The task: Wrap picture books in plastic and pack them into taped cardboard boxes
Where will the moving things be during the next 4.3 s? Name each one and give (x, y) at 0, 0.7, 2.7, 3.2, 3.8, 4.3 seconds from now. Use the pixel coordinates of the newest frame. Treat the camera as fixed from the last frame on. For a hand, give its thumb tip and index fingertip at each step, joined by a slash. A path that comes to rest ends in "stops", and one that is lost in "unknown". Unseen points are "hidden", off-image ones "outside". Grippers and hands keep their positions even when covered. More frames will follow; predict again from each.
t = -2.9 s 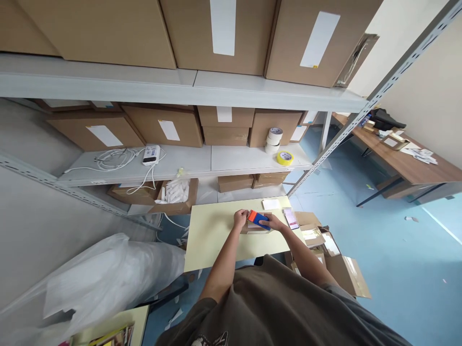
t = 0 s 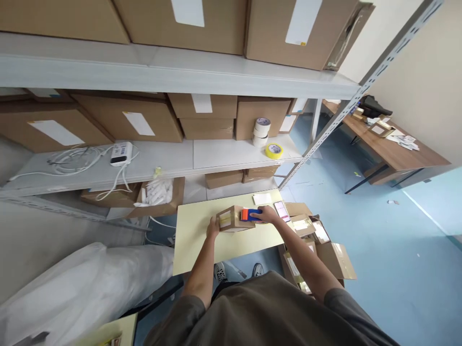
orange and blue tape dispenser: (250, 215) (237, 214) (266, 218) (276, 219) (222, 210) (240, 211)
small taped cardboard box: (234, 219) (235, 222) (244, 219) (242, 217) (237, 218) (232, 219)
left hand: (218, 216)/(215, 216) (225, 212)/(228, 214) (230, 214)/(231, 213) (225, 213)/(226, 214) unknown
right hand: (251, 213)/(259, 215) (238, 210)/(248, 210) (266, 214)/(274, 216) (274, 215)/(282, 218) (219, 208)/(230, 208) (241, 209)/(250, 209)

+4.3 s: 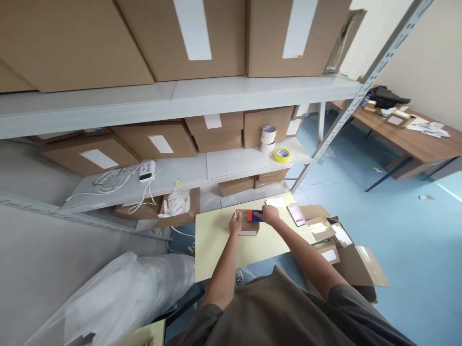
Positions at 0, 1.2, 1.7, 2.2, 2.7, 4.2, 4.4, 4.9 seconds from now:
orange and blue tape dispenser: (255, 215) (273, 225) (287, 221) stops
left hand: (239, 212)/(238, 213) (245, 214)/(243, 214) (245, 213)/(243, 213) (241, 211)/(237, 206) (245, 229)/(242, 226) (264, 204)/(265, 205) (264, 203)/(265, 205) (273, 197)/(272, 199)
right hand: (255, 213)/(264, 213) (274, 222)/(276, 223) (275, 219)/(273, 218) (265, 213)/(261, 211) (256, 235)/(258, 222) (275, 210)/(272, 202) (277, 206)/(275, 200) (273, 206)/(272, 199)

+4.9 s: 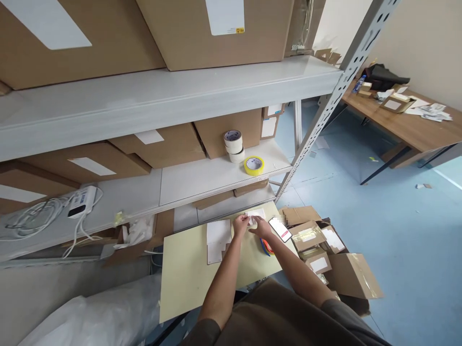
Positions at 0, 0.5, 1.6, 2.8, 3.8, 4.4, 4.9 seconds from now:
white shipping label: (252, 219) (262, 212) (262, 214) (206, 236) (220, 242) (207, 242) (164, 256)
white label backing paper: hidden hidden hidden hidden hidden (234, 240) (190, 246)
left hand: (250, 216)/(250, 218) (260, 215)/(259, 211) (260, 214)/(258, 210) (214, 243)/(217, 238) (219, 240)/(226, 238) (196, 237)/(200, 235) (157, 260)/(168, 258)
right hand: (250, 227)/(250, 218) (271, 214)/(271, 215) (270, 216)/(269, 213) (221, 249)/(222, 249) (226, 242)/(228, 243) (246, 242)/(251, 243) (190, 247)/(196, 243)

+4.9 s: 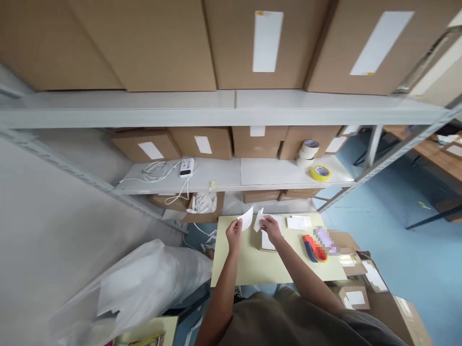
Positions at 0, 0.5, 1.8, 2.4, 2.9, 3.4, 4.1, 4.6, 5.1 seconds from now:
small taped cardboard box: (271, 235) (271, 235) (271, 235) (271, 235) (271, 235) (271, 235) (271, 228) (266, 224) (261, 220)
white shipping label: (245, 219) (192, 226) (277, 235) (276, 235) (276, 235) (275, 237) (274, 236) hidden hidden
white label backing paper: (258, 220) (208, 202) hidden hidden hidden hidden hidden hidden hidden
left hand: (242, 219)/(244, 223) (190, 230)/(194, 232) (274, 242)/(270, 240) (272, 241)/(271, 239) (273, 242)/(271, 240) (274, 239)/(270, 234) (274, 236)/(270, 225) unknown
right hand: (260, 221)/(262, 220) (208, 206)/(211, 206) (280, 245)/(283, 242) (277, 244)/(282, 242) (278, 244)/(284, 243) (279, 244)/(283, 242) (277, 239)/(282, 230) (262, 236)/(264, 231) (265, 233)/(265, 230)

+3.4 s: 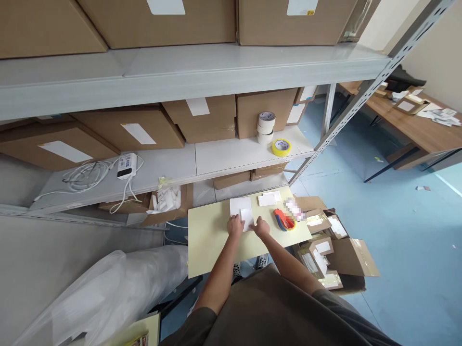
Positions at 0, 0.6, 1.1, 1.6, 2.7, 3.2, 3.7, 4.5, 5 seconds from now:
small taped cardboard box: (242, 212) (242, 212) (237, 209) (232, 206) (375, 268) (378, 259) (330, 262) stops
right hand: (251, 225)/(255, 222) (249, 221)/(254, 211) (233, 221)/(236, 216) (234, 219)/(234, 216) (389, 290)/(390, 287) (421, 284)/(419, 279) (358, 228)/(353, 222) (282, 213)/(283, 204) (278, 225)/(280, 220)

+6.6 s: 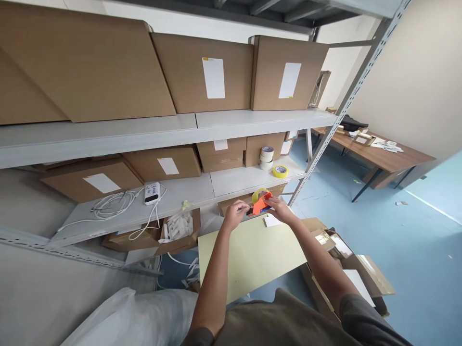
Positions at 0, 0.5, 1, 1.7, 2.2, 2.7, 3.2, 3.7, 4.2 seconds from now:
orange and blue tape dispenser: (261, 203) (260, 200) (263, 189) (252, 177) (258, 178) stops
left hand: (249, 207)/(250, 209) (245, 196)/(248, 198) (247, 188)/(247, 187) (242, 205)/(234, 197) (244, 219)/(240, 212) (222, 274)/(215, 263) outside outside outside
right hand: (265, 209)/(260, 204) (267, 204)/(263, 195) (268, 192)/(263, 185) (256, 181)/(252, 176) (257, 194)/(252, 188) (238, 241)/(232, 239) outside outside outside

